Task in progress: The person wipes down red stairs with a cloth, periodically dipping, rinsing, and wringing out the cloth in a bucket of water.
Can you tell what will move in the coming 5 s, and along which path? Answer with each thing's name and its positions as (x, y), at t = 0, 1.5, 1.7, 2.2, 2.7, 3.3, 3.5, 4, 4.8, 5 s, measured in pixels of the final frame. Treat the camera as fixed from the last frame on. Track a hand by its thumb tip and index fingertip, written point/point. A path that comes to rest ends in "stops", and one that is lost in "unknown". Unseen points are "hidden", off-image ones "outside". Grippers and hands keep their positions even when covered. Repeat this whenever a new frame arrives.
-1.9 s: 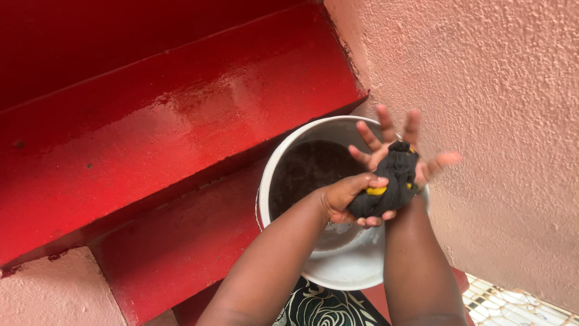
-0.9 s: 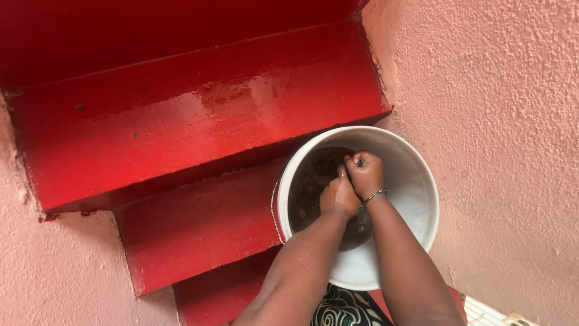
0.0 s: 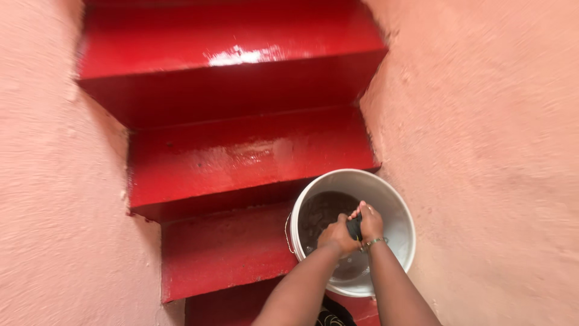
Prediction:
black cloth with yellow stripes: (354, 228) (346, 156) (330, 164) (248, 99) outside (313, 85) (323, 72) (298, 124) outside outside
left hand: (364, 247)/(346, 224) (321, 158)/(331, 149) (259, 171)/(267, 173) (236, 182)/(248, 148) (281, 159)/(249, 156) (271, 8)/outside outside (276, 90)/(263, 63) outside outside
right hand: (362, 199)/(357, 208) (362, 139)/(364, 128) (387, 84)/(376, 97) outside unknown

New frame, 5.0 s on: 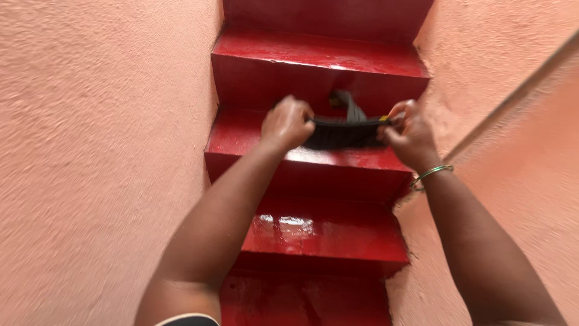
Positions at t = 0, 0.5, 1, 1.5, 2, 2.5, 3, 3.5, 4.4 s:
black cloth with yellow stripes: (346, 132) (306, 142) (301, 156) (278, 175) (218, 165) (230, 152) (272, 161) (313, 152) (294, 153)
left hand: (309, 124)/(310, 116) (294, 152)/(287, 137) (290, 161)/(285, 151) (254, 193)/(249, 177) (245, 180)/(236, 159) (238, 169)/(222, 153) (244, 161)/(238, 147) (308, 156)/(303, 145) (294, 153)/(284, 145)
right hand: (385, 127)/(390, 115) (300, 156)/(309, 144) (298, 164)/(307, 154) (282, 175)/(290, 163) (225, 169)/(212, 154) (221, 167)/(214, 153) (292, 167)/(292, 154) (319, 148)/(323, 137) (298, 159)/(298, 146)

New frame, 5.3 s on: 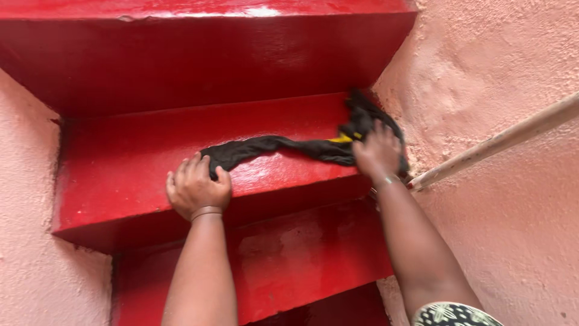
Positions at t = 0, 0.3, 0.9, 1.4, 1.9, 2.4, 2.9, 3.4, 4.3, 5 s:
black cloth with yellow stripes: (312, 149) (292, 158) (306, 191) (323, 182) (249, 154) (228, 154) (174, 201) (154, 257) (265, 194) (241, 272)
left hand: (216, 168)/(206, 157) (215, 168)/(202, 164) (211, 169)/(204, 170) (211, 167)/(204, 169) (188, 189)/(185, 187) (241, 194)/(224, 176) (207, 313)/(185, 295) (209, 320)/(183, 296) (204, 309)/(190, 282) (205, 303)/(189, 280)
right hand: (353, 144)/(369, 130) (296, 181)/(307, 154) (326, 183)/(339, 168) (350, 185)/(367, 166) (267, 174)/(236, 144) (248, 187)/(217, 158) (180, 229)/(151, 232) (158, 258)/(158, 247) (263, 202)/(258, 182) (250, 302)/(237, 277)

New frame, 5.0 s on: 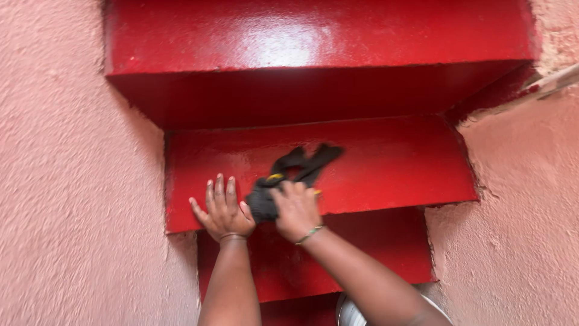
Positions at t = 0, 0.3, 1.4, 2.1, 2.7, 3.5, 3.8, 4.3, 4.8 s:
black cloth with yellow stripes: (285, 179) (295, 188) (256, 181) (235, 195) (225, 184) (285, 153) (375, 166) (402, 146) (408, 138)
left hand: (243, 202)/(231, 178) (241, 205)/(228, 178) (258, 212)/(246, 189) (217, 210)/(188, 199) (226, 202)/(198, 191) (288, 172)/(277, 145) (403, 177)/(406, 152) (423, 149)/(424, 125) (446, 147)/(454, 126)
right hand: (290, 208)/(280, 184) (323, 218)/(315, 168) (306, 187)/(300, 168) (309, 190)/(308, 168) (306, 188)/(303, 168) (313, 171)/(306, 150) (430, 174)/(439, 148) (452, 170)/(462, 158) (444, 164)/(455, 154)

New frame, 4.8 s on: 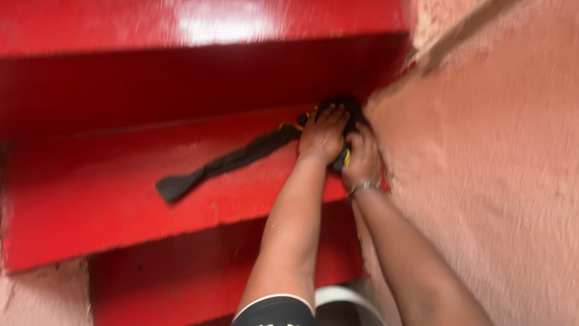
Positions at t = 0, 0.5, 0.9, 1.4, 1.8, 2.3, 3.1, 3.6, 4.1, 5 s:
black cloth with yellow stripes: (303, 131) (227, 185) (191, 198) (173, 179) (51, 202) (198, 176) (106, 168) (243, 173) (305, 176) (268, 201)
left hand: (342, 133)/(347, 111) (220, 211)/(210, 182) (170, 218)/(151, 190) (153, 204)/(129, 189) (93, 175)/(66, 163) (233, 184)/(241, 166) (147, 157)/(115, 137) (239, 166)/(262, 152) (366, 163)/(384, 151) (280, 225)/(267, 201)
right hand: (343, 152)/(348, 140) (317, 185)/(317, 178) (284, 199)/(288, 170) (275, 179)/(281, 149) (148, 191)/(105, 184) (301, 163)/(302, 149) (214, 214)/(205, 188) (261, 213)/(260, 194) (325, 212)/(332, 191) (334, 211)/(326, 199)

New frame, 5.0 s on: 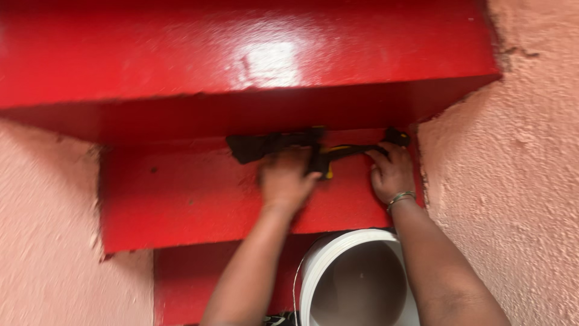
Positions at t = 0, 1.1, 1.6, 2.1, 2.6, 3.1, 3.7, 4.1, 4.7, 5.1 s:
black cloth with yellow stripes: (303, 148) (225, 156) (212, 157) (212, 156) (206, 160) (245, 160) (182, 189) (142, 183) (127, 182) (130, 155)
left hand: (315, 174)/(303, 148) (212, 178)/(192, 159) (211, 177)/(190, 158) (211, 177)/(188, 157) (189, 175)/(162, 164) (250, 193)/(251, 182) (174, 211)/(160, 186) (148, 208)/(125, 185) (135, 209)/(117, 195) (129, 173)/(128, 171)
right hand: (375, 166)/(369, 152) (284, 161)/(294, 150) (245, 178)/(243, 158) (244, 177)/(242, 156) (245, 174)/(243, 152) (266, 155)/(273, 136) (245, 156)/(242, 144) (156, 212)/(140, 186) (158, 218)/(128, 199) (128, 180)/(115, 160)

